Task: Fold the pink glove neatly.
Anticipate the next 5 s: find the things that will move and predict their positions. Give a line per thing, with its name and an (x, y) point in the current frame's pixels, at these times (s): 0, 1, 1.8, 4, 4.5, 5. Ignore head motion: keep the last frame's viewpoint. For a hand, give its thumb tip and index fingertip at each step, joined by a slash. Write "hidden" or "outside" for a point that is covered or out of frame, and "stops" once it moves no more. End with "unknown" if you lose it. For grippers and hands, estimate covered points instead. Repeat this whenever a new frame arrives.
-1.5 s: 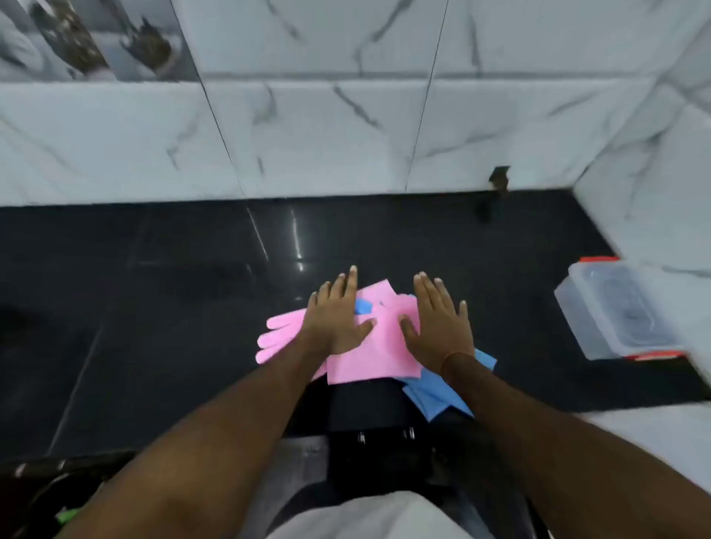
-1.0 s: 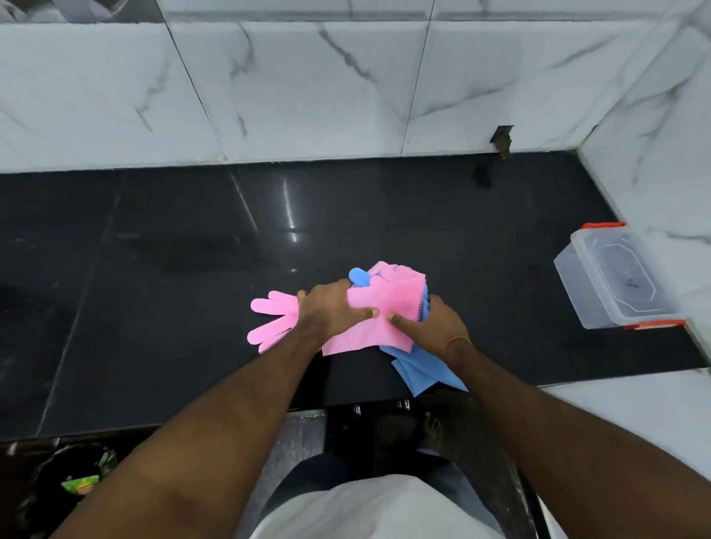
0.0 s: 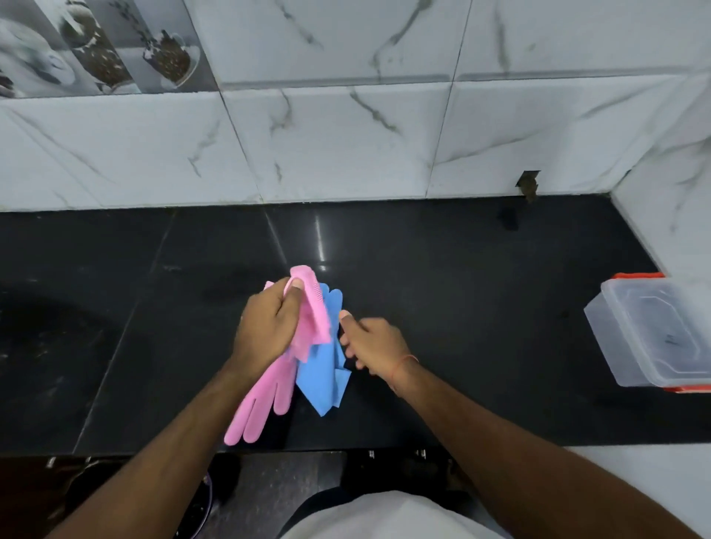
pink rubber glove: (310, 311) (457, 346) (466, 360) stops
pink rubber glove: (270, 383) (270, 383) (270, 383) (202, 326) (386, 282) (530, 342)
left hand: (292, 282)/(301, 304) (444, 389)/(445, 386) (459, 330)/(452, 299) unknown
right hand: (343, 313)/(346, 346) (452, 336)/(457, 317) (464, 337)/(464, 304) (224, 349)/(231, 272) (379, 274)/(379, 264) (540, 324)/(534, 306)

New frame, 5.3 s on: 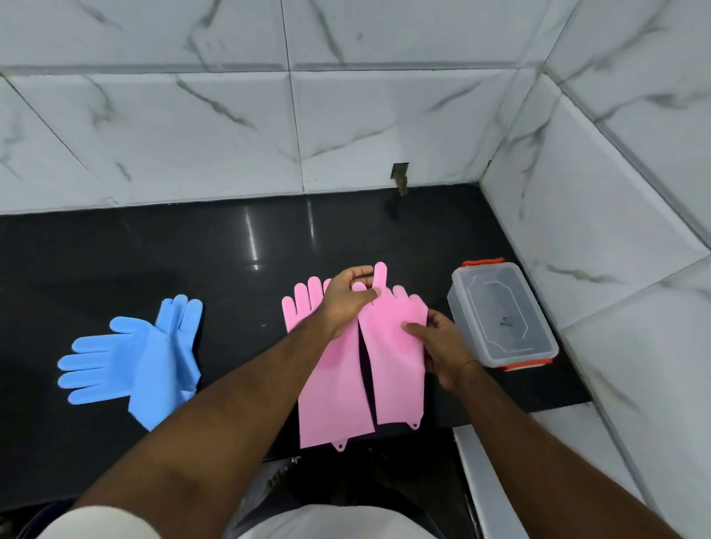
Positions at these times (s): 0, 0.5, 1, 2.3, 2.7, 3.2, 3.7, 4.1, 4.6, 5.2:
pink rubber glove: (331, 372) (331, 372) (331, 372) (331, 372) (331, 372) (331, 372) (331, 372) (331, 372) (331, 372) (315, 359)
pink rubber glove: (393, 347) (401, 347) (405, 351) (407, 352) (402, 352) (324, 352) (314, 355) stops
left hand: (377, 294)/(372, 274) (347, 330)/(351, 300) (346, 345)/(332, 307) (439, 300)/(414, 309) (414, 306)/(409, 304) (282, 323)/(282, 331) (273, 323)/(268, 331) (275, 323)/(272, 333) (280, 323)/(273, 332) (277, 325)/(276, 329)
right hand: (403, 321)/(409, 314) (405, 334)/(428, 302) (384, 335)/(385, 304) (428, 391)/(452, 374) (423, 394)/(429, 394) (331, 429)/(323, 416) (319, 442)/(309, 429) (313, 443)/(302, 423) (322, 380)/(324, 375) (346, 320)/(349, 322)

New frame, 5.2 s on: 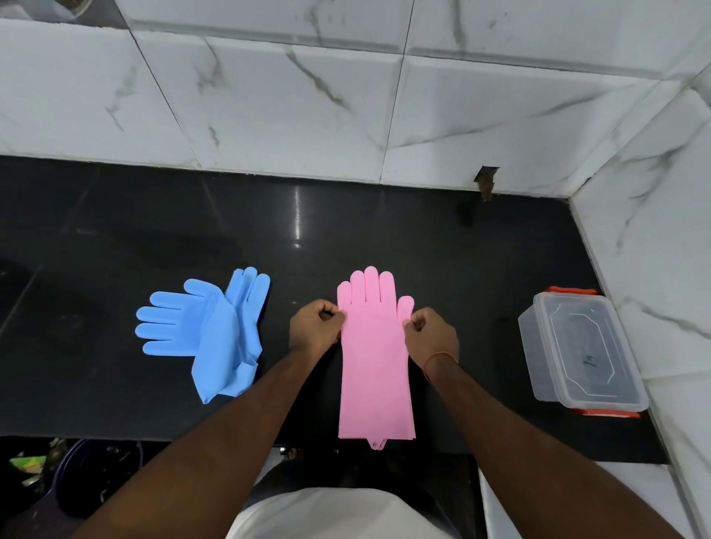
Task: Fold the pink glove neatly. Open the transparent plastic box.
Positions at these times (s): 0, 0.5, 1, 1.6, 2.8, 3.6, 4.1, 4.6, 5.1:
pink rubber glove: (374, 358) (373, 360) (378, 370) (380, 368) (385, 339) (391, 340) stops
pink rubber glove: (374, 353) (372, 356) (378, 367) (381, 366) (397, 334) (511, 372) stops
transparent plastic box with red latches: (573, 355) (573, 355) (573, 355) (573, 355) (573, 355) (573, 355) (583, 366) (546, 366) (549, 368)
transparent plastic lid: (589, 351) (589, 351) (589, 351) (589, 351) (589, 351) (589, 351) (595, 367) (549, 363) (553, 363)
left hand: (340, 315)/(339, 319) (340, 387)/(324, 406) (351, 415)/(337, 426) (338, 435)/(349, 421) (367, 344)/(350, 331) (581, 304)/(562, 273) (581, 295)/(551, 312) (532, 282)/(519, 302) (506, 364)/(497, 347)
right hand: (409, 323)/(412, 326) (408, 396)/(419, 383) (416, 421)/(417, 403) (424, 429)/(412, 409) (414, 344)/(419, 343) (628, 436)/(598, 452) (630, 422)/(583, 422) (567, 432)/(531, 420) (643, 411)/(625, 404)

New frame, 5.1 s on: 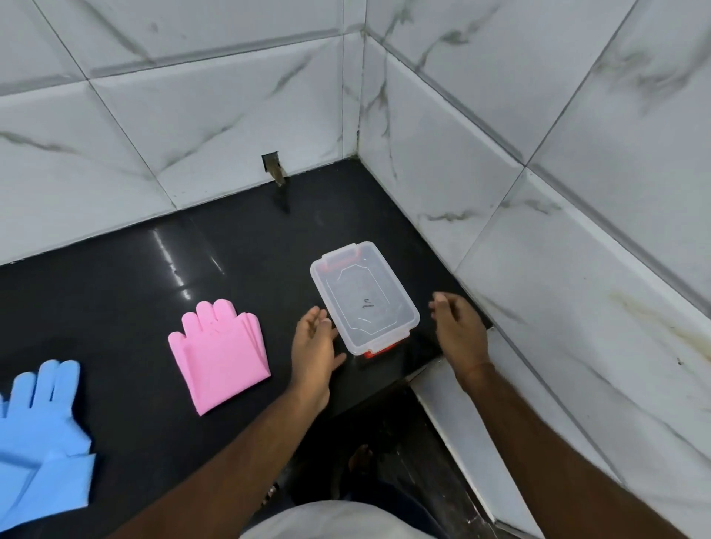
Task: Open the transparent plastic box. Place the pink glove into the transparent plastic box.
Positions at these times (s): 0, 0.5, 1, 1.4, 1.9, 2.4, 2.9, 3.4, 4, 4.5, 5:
pink rubber glove: (222, 358) (222, 358) (222, 358) (222, 358) (222, 358) (222, 358) (222, 358) (222, 358) (222, 358) (222, 358) (17, 358)
pink rubber glove: (220, 353) (220, 353) (220, 353) (220, 353) (220, 353) (220, 353) (220, 353) (220, 353) (220, 353) (220, 353) (159, 350)
transparent plastic box with red latches: (363, 302) (358, 304) (349, 304) (349, 305) (347, 308) (344, 302) (346, 300) (345, 303) (350, 303) (350, 309) (350, 309)
transparent plastic lid: (364, 297) (358, 299) (349, 301) (349, 303) (338, 300) (319, 282) (370, 237) (420, 286) (420, 282) stops
left hand: (325, 318)/(320, 308) (321, 318)/(327, 307) (323, 312)/(320, 310) (321, 313)/(320, 312) (321, 305)/(325, 311) (305, 286)/(312, 286) (370, 243)/(380, 233) (311, 318)/(306, 315) (322, 327)/(325, 327) (301, 333)/(302, 328) (205, 370)/(184, 353)
right hand: (438, 298)/(431, 299) (395, 286)/(389, 290) (384, 289)/(383, 288) (380, 291)/(382, 287) (372, 293)/(376, 295) (358, 305)/(367, 281) (398, 268)/(398, 278) (439, 313)/(434, 309) (437, 324)/(444, 316) (364, 385)/(372, 379) (244, 345)/(264, 335)

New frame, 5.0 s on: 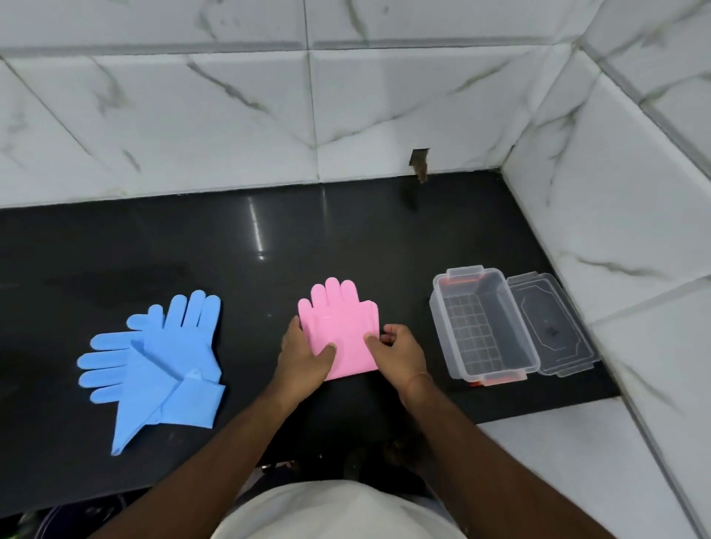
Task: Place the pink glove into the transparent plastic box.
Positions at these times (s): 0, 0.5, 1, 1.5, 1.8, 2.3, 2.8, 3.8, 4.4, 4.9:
pink rubber glove: (340, 331) (336, 345) (423, 313) (489, 324) (482, 323) (479, 323) (475, 348) (465, 342) (474, 332) (479, 345)
pink rubber glove: (339, 327) (335, 341) (422, 308) (488, 320) (482, 319) (480, 319) (474, 344) (465, 342) (473, 332) (479, 340)
left hand: (332, 345)/(311, 322) (326, 333)/(326, 321) (407, 299)/(393, 277) (464, 315)/(456, 289) (460, 321)/(446, 296) (461, 316)/(445, 275) (460, 321)/(450, 293) (484, 310)/(477, 305) (488, 311)/(483, 310) (379, 333)/(390, 308)
right hand: (367, 333)/(381, 327) (348, 338)/(353, 330) (443, 303)/(450, 285) (507, 313)/(514, 296) (497, 320)/(512, 301) (491, 331)/(515, 292) (483, 326)/(486, 299) (455, 373)/(461, 333) (461, 371)/(465, 345) (382, 330)/(383, 302)

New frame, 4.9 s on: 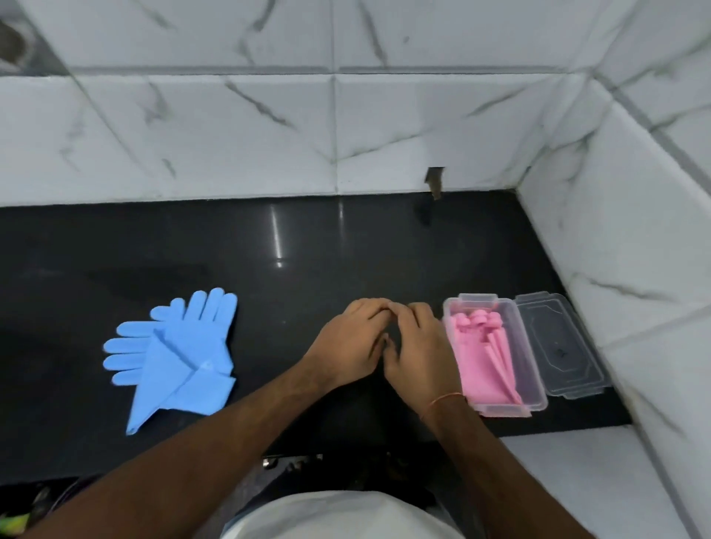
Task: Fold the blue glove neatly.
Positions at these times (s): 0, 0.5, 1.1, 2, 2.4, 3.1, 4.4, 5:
blue rubber glove: (156, 367) (140, 350) (188, 362) (317, 361) (319, 360) (332, 357) stops
blue rubber glove: (201, 351) (190, 356) (126, 345) (191, 355) (172, 350) (172, 350) (175, 357) (149, 354)
left hand: (383, 337)/(395, 315) (184, 380)/(149, 338) (125, 323)/(150, 313) (236, 372)/(252, 334) (295, 375)/(296, 350) (310, 362)/(325, 355) (209, 327)/(200, 295) (181, 328)/(191, 322)
right hand: (386, 335)/(389, 308) (214, 376)/(231, 353) (199, 325)/(192, 340) (331, 320)/(321, 321) (321, 353)/(326, 338) (349, 344)/(374, 330) (249, 384)/(268, 344) (182, 376)/(224, 325)

